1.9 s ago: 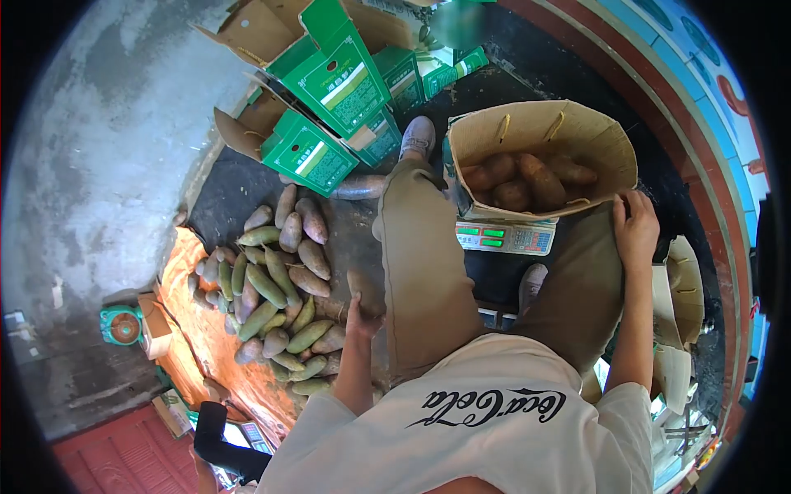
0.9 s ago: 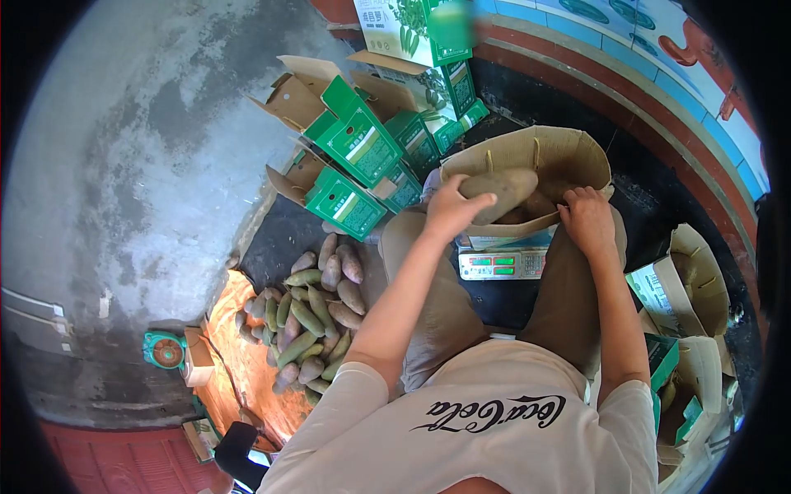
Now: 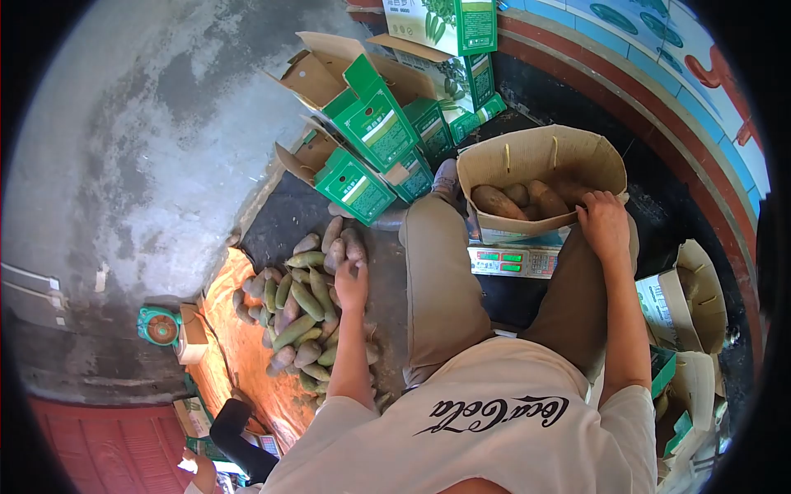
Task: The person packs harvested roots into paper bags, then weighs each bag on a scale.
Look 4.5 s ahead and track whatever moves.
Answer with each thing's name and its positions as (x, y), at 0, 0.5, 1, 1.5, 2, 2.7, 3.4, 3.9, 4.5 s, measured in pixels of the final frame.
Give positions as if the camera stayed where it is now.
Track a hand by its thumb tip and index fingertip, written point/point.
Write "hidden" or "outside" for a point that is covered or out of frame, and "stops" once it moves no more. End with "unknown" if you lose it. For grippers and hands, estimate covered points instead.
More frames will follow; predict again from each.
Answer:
long green root: (307, 300) (307, 300) (307, 300) (307, 300) (307, 300) (307, 295) (349, 315) (374, 340) (334, 236)
left hand: (362, 266)/(355, 260) (381, 360)/(374, 360) (377, 351)/(370, 347) (338, 324)/(319, 328) (329, 310)/(313, 321) (324, 304)/(313, 312) (364, 335)/(357, 333) (370, 348)/(374, 347) (330, 273)/(342, 263)
right hand: (582, 208)/(589, 206) (570, 214)/(577, 210) (575, 206)/(579, 201) (621, 198)/(624, 197) (621, 197)/(623, 198) (622, 198)/(625, 199) (622, 199)/(624, 199) (602, 207)/(604, 198) (461, 460)/(465, 457)

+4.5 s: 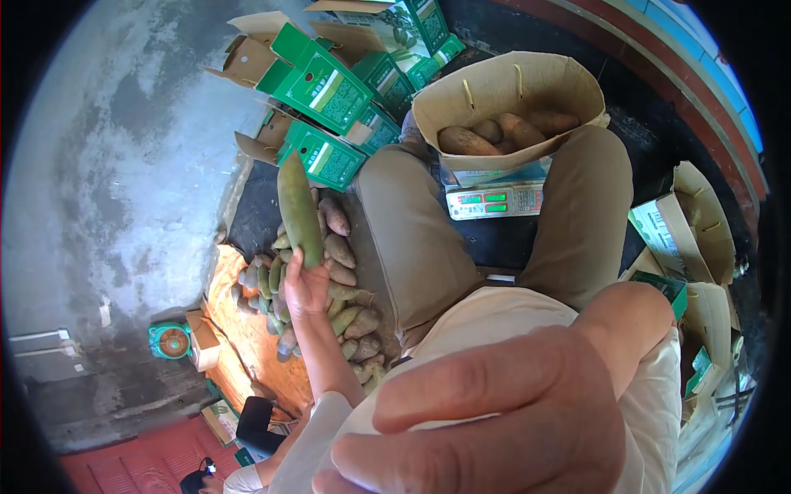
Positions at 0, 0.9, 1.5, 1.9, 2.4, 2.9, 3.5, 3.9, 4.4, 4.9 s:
long green root: (299, 210) (464, 122) (501, 133) stops
large thick brown root: hidden hidden hidden hidden hidden hidden (278, 335) (278, 335) (336, 329) (359, 328)
left hand: (295, 249)/(307, 235) (459, 122)/(469, 132) (305, 206)/(307, 194) (365, 307)/(364, 308) (414, 361)/(409, 357) (403, 324)/(388, 322) (384, 322)/(372, 319) (383, 323)/(368, 312) (386, 356)/(372, 341) (393, 345)/(375, 345)
right hand: (398, 458)/(381, 463) outside (422, 483)/outside (423, 429)/(400, 421) (580, 126)/(584, 127) (584, 128)/(586, 126) (585, 129)/(588, 124) (581, 129)/(584, 123) (577, 130)/(579, 127) (575, 131)/(578, 130)

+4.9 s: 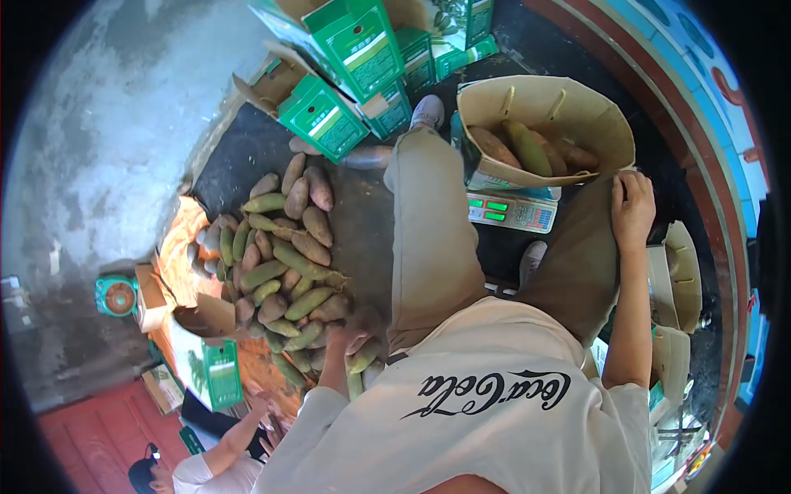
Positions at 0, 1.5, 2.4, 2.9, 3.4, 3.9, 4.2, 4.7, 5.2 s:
large thick brown root: (360, 326) (372, 294) (561, 117) (567, 140) stops
green printed cardboard bag: (660, 367) (660, 367) (660, 367) (660, 367) (660, 367) (660, 367) (641, 364) stops
left hand: (365, 336)/(343, 333) (352, 277)/(352, 283) (526, 108)/(508, 110) (540, 146)/(541, 120) (538, 161)/(539, 141) (474, 85)/(469, 71) (445, 81)/(437, 72) (446, 88)/(435, 84) (458, 91)/(448, 83)
right hand: (619, 179)/(622, 179) (632, 188)/(634, 185) (634, 196)/(637, 196) (633, 201)/(638, 200) (634, 207)/(639, 207) (625, 276)/(627, 275) (608, 314)/(609, 313) (604, 322)/(605, 320) (602, 326)/(602, 324)

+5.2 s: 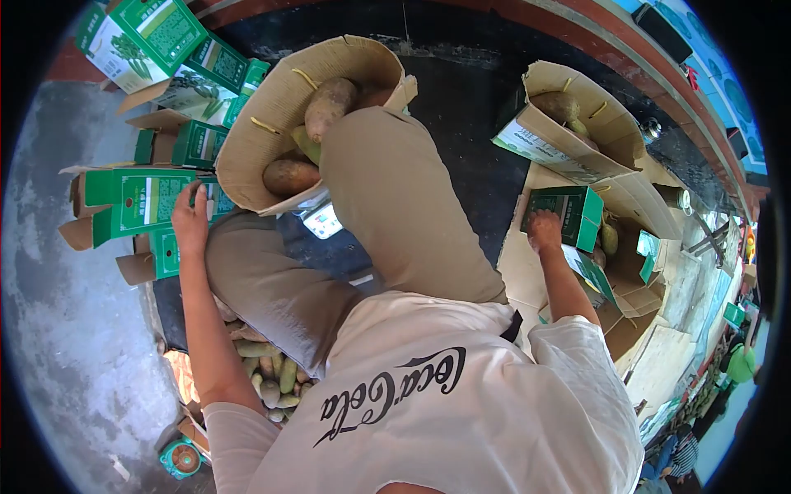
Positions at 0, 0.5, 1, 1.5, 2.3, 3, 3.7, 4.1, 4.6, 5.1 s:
green printed cardboard bag: (596, 235) (598, 248) (623, 257) (623, 253) (634, 241) (643, 234) stops
green printed cardboard bag: (614, 315) (614, 315) (614, 315) (614, 315) (614, 315) (614, 315) (592, 322) (594, 321) (600, 317) (591, 324)
left hand: (201, 186)/(196, 182) (201, 191)/(197, 187) (194, 193)/(191, 190) (197, 196)/(193, 193) (187, 210)/(182, 210) (190, 212)/(187, 211) (199, 207)/(197, 203) (201, 205)/(199, 201) (203, 203)/(200, 200) (209, 210)/(204, 205)
right hand: (532, 224)/(532, 221) (540, 251)/(537, 249) (590, 296)/(588, 287) (571, 271)/(574, 266) (608, 251)/(606, 248) (576, 217)/(580, 216) (605, 326)/(610, 317) (610, 316)/(612, 316) (625, 311)/(623, 314) (622, 288)/(634, 285)

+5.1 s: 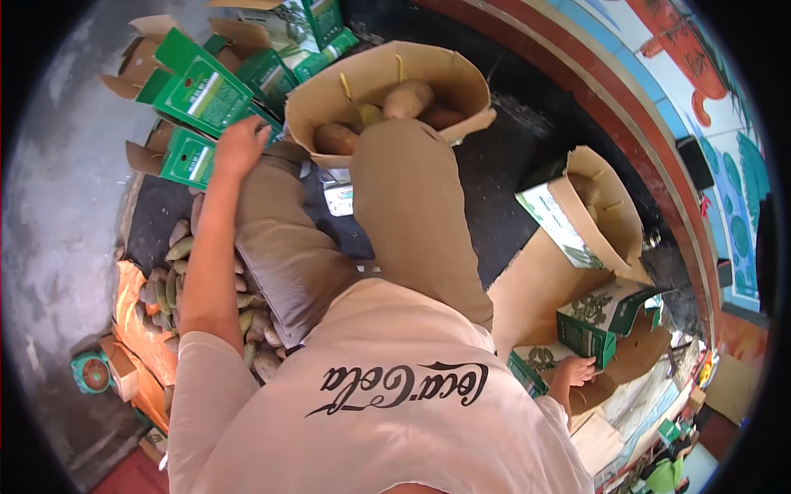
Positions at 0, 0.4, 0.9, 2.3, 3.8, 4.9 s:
cardboard bag with yellow handles: (387, 104) (387, 104) (386, 105) (497, 194) (545, 347) (545, 347)
green and white cardboard bag of roots: (585, 212) (585, 212) (585, 212) (585, 212) (595, 210) (589, 264)
left hand: (268, 129)/(263, 123) (277, 134)/(274, 125) (351, 135)/(346, 118) (468, 239)/(467, 239) (280, 124)/(279, 118) (290, 131)/(288, 126)
right hand: (582, 359)/(594, 360) (525, 198)/(529, 186) (408, 68)/(405, 58) (536, 172)/(543, 171) (553, 184)/(567, 175) (575, 310)/(579, 306)

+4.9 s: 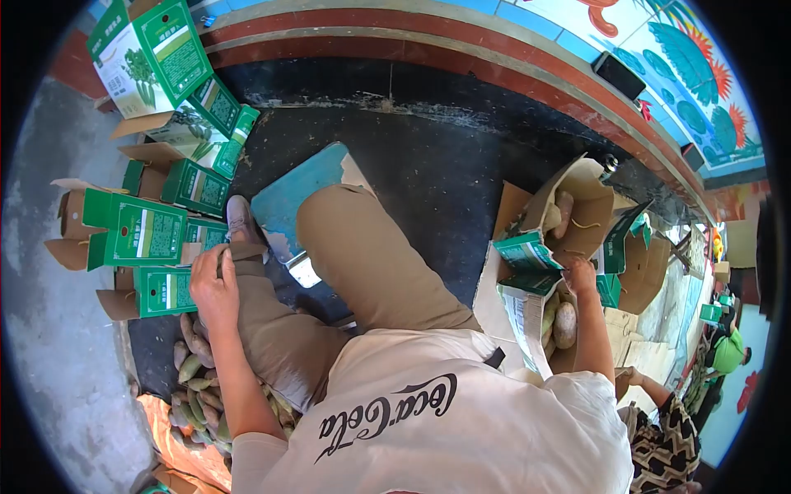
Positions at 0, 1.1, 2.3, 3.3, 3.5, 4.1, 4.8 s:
green and white cardboard bag of roots: (559, 222) (542, 249) stops
empty cardboard bag with yellow handles: hidden (667, 332) (426, 97) (279, 188) (286, 188) (288, 204) (285, 200)
left hand: (226, 252)/(223, 247) (226, 263)/(220, 257) (210, 284)/(203, 283) (203, 283)/(197, 282) (208, 280)/(201, 279) (206, 280)/(200, 279) (203, 284)/(195, 282)
right hand: (564, 272)/(566, 267) (653, 233)/(668, 217) (512, 100)/(512, 69) (294, 203)/(291, 204) (306, 202)/(300, 203) (308, 219)/(301, 221) (304, 227)/(299, 228)

